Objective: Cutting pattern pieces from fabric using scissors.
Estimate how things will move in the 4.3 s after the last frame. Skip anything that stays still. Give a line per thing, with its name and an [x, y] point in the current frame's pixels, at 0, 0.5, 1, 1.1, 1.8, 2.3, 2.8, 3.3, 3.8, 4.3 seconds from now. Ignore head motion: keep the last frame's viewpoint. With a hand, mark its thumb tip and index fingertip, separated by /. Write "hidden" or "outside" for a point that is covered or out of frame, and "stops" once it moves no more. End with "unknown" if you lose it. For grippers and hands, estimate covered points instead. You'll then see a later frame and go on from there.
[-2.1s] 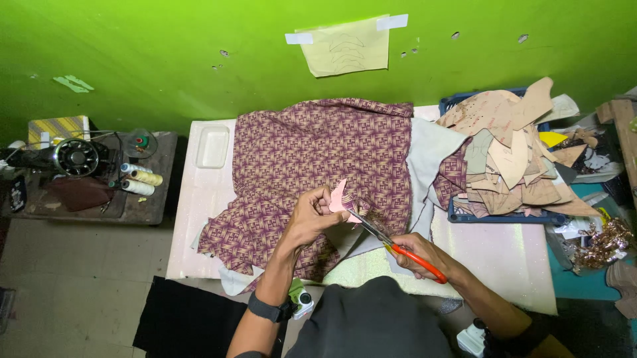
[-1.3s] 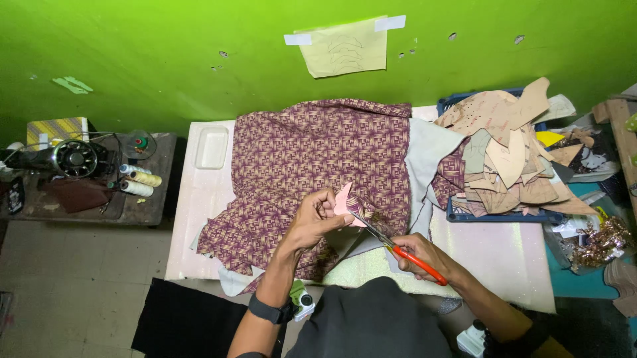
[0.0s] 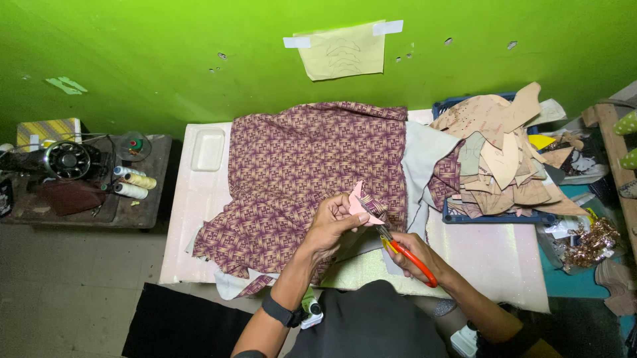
scissors with red and yellow handles: [397, 248] [393, 245] [429, 218] [437, 218] [463, 245] [472, 238] [532, 242] stops
small pink pattern template: [359, 206] [365, 204] [358, 190] [359, 197] [394, 227] [399, 233] [414, 243] [418, 246] [415, 246] hidden
left hand: [364, 216]/[355, 214] [369, 214]/[359, 212] [363, 198]/[352, 201] [363, 205]/[350, 207] [393, 230]/[398, 227] [401, 241]/[401, 237] [408, 227]/[415, 239] [404, 226]/[414, 238] [409, 232]/[413, 243] [418, 233]/[414, 239]
right hand: [400, 259]/[396, 257] [396, 254]/[397, 255] [410, 233]/[421, 239] [414, 236]/[429, 231] [429, 271]/[435, 253] [435, 263]/[437, 252] [427, 246]/[431, 239] [435, 254]/[439, 246] [436, 260]/[436, 252] [419, 254]/[421, 248]

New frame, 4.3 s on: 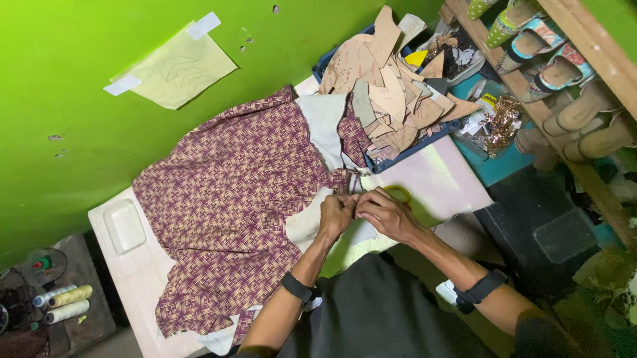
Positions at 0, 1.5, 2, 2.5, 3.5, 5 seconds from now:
small cut piece of purple patterned fabric: hidden [347, 207] [339, 211] [340, 193] [324, 170] [173, 242]
left hand: [356, 196]/[356, 202] [347, 211]/[344, 207] [335, 214]/[332, 211] [339, 200]/[338, 197] [321, 181]/[319, 177] [323, 217]/[316, 211]
right hand: [361, 217]/[359, 212] [362, 206]/[360, 196] [356, 205]/[353, 198] [367, 191]/[365, 183] [344, 171]/[344, 165] [348, 197]/[350, 178]

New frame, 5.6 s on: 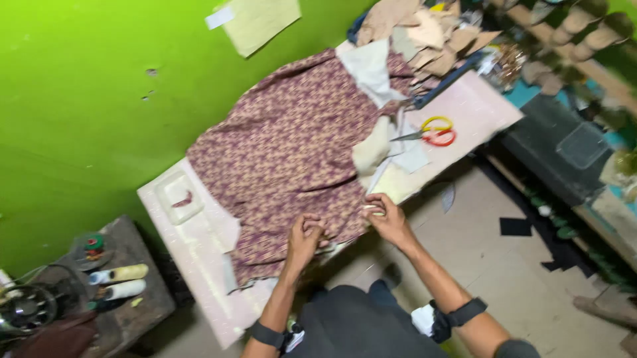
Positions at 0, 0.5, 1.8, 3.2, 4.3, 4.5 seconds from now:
small pink pattern template: hidden hidden [348, 243] hidden [335, 122] hidden
large purple patterned fabric sheet: [289, 159] [261, 164] [267, 186] [254, 178] [271, 192] [254, 177]
left hand: [322, 223]/[318, 218] [319, 202]/[319, 199] [347, 249]/[350, 236] [347, 190]/[346, 183] [345, 132]/[344, 124] [346, 127]/[339, 107]
right hand: [365, 213]/[368, 199] [379, 214]/[382, 202] [389, 187]/[386, 178] [393, 232]/[401, 217] [387, 201]/[379, 192] [379, 182]/[370, 178]

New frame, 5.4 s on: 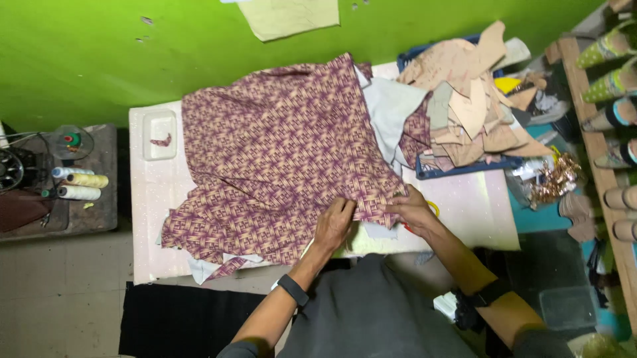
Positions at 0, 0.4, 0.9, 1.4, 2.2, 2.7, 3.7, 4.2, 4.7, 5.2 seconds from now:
small pink pattern template: hidden hidden [370, 247] [380, 244] [395, 241] [394, 234] [374, 232] [363, 232] [357, 230] [364, 231]
large purple patterned fabric sheet: [279, 164] [284, 167] [286, 164] [286, 168] [286, 168] [286, 168] [275, 176] stops
left hand: [350, 220]/[351, 205] [363, 238]/[363, 227] [367, 246]/[373, 228] [372, 236]/[381, 222] [379, 248]/[382, 238] [369, 224]/[391, 239] [366, 232]/[362, 230] [353, 234]/[357, 226] [357, 238]/[351, 226] [366, 239]/[356, 224]
right hand: [382, 208]/[390, 189] [398, 222]/[406, 209] [431, 225]/[429, 218] [415, 232]/[412, 217] [398, 232]/[394, 226] [396, 222]/[392, 217] [381, 218]/[380, 213] [367, 218]/[368, 214] [375, 204]/[377, 228] [371, 216]/[373, 208]

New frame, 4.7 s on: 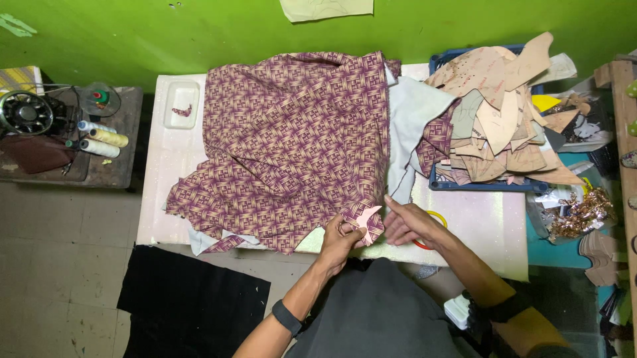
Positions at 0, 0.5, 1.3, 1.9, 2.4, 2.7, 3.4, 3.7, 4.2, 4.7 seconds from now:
small pink pattern template: [365, 222] [373, 225] [392, 250] [379, 227] [372, 222] [370, 221] [373, 217] [370, 212] [372, 213] [375, 216]
left hand: [364, 230]/[360, 217] [373, 232]/[366, 216] [383, 242]/[385, 235] [372, 226]/[372, 215] [366, 218]/[355, 206] [366, 218]/[356, 205] [369, 222]/[360, 216] [367, 218]/[358, 209] [369, 219]/[359, 209] [373, 220]/[366, 213]
right hand: [389, 198]/[387, 224] [382, 210]/[386, 203] [400, 239]/[398, 207] [386, 214]/[384, 193] [387, 203]/[391, 185] [382, 204]/[387, 187] [386, 198]/[395, 179] [393, 194]/[405, 195] [379, 214]/[372, 211] [383, 201]/[385, 196]

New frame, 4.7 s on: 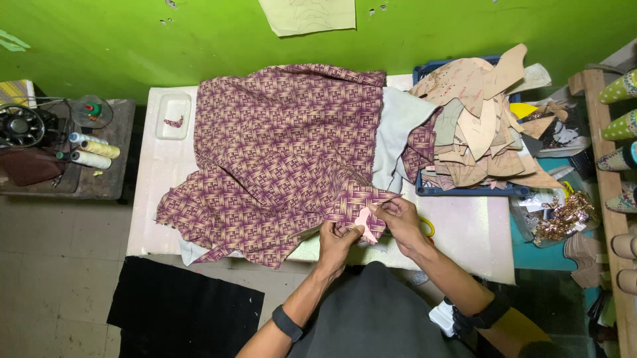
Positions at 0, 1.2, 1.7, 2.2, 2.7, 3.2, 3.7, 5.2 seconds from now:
small pink pattern template: [363, 223] [363, 220] [364, 226] [365, 227] [365, 224] [364, 223] [359, 223] [395, 248]
right hand: [372, 208]/[374, 203] [377, 216]/[391, 215] [380, 221]/[368, 208] [381, 222]/[377, 211] [378, 217]/[377, 215] [374, 214]/[375, 210] [376, 206]/[386, 207] [392, 236]/[392, 215]

